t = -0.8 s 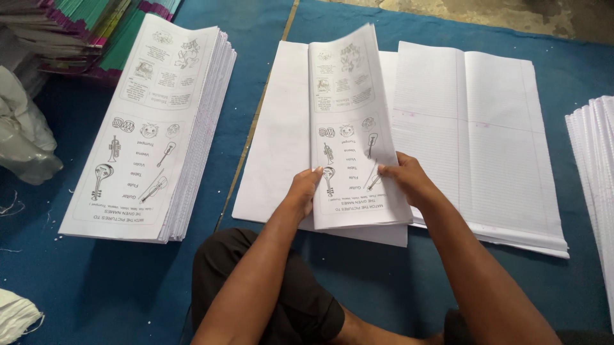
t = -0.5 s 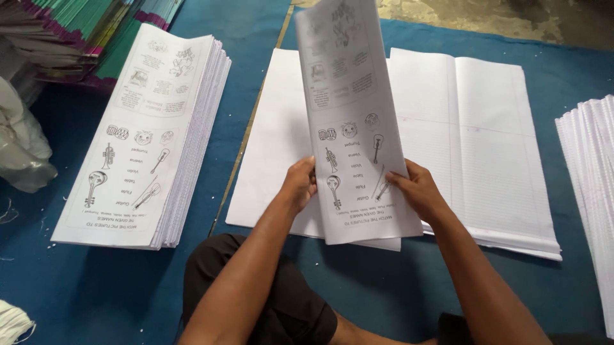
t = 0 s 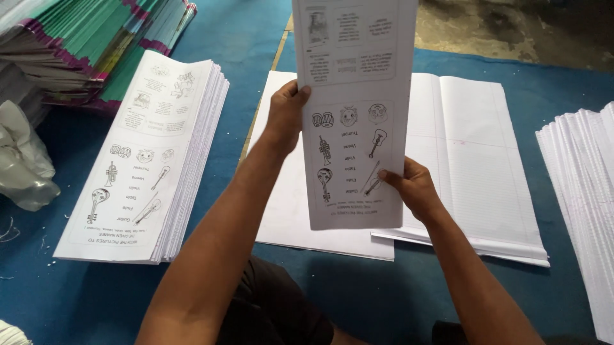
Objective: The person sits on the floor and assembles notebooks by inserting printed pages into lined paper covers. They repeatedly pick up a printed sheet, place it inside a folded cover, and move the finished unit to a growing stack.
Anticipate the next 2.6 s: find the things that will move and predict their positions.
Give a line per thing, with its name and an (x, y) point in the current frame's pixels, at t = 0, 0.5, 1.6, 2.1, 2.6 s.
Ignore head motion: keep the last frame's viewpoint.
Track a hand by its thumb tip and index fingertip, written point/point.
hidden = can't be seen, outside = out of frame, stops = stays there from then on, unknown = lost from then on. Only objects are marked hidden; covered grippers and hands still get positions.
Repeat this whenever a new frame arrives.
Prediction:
folded bundle of printed pages: (353, 105) (372, 96) (376, 99) (373, 94) (364, 100)
left hand: (308, 86)/(319, 85) (322, 100)/(331, 96) (325, 134)/(330, 141) (321, 138)/(327, 150) (316, 154)/(320, 159)
right hand: (381, 174)/(379, 162) (398, 138)/(400, 116) (387, 150)/(385, 143) (385, 149)/(384, 142) (374, 157)/(375, 148)

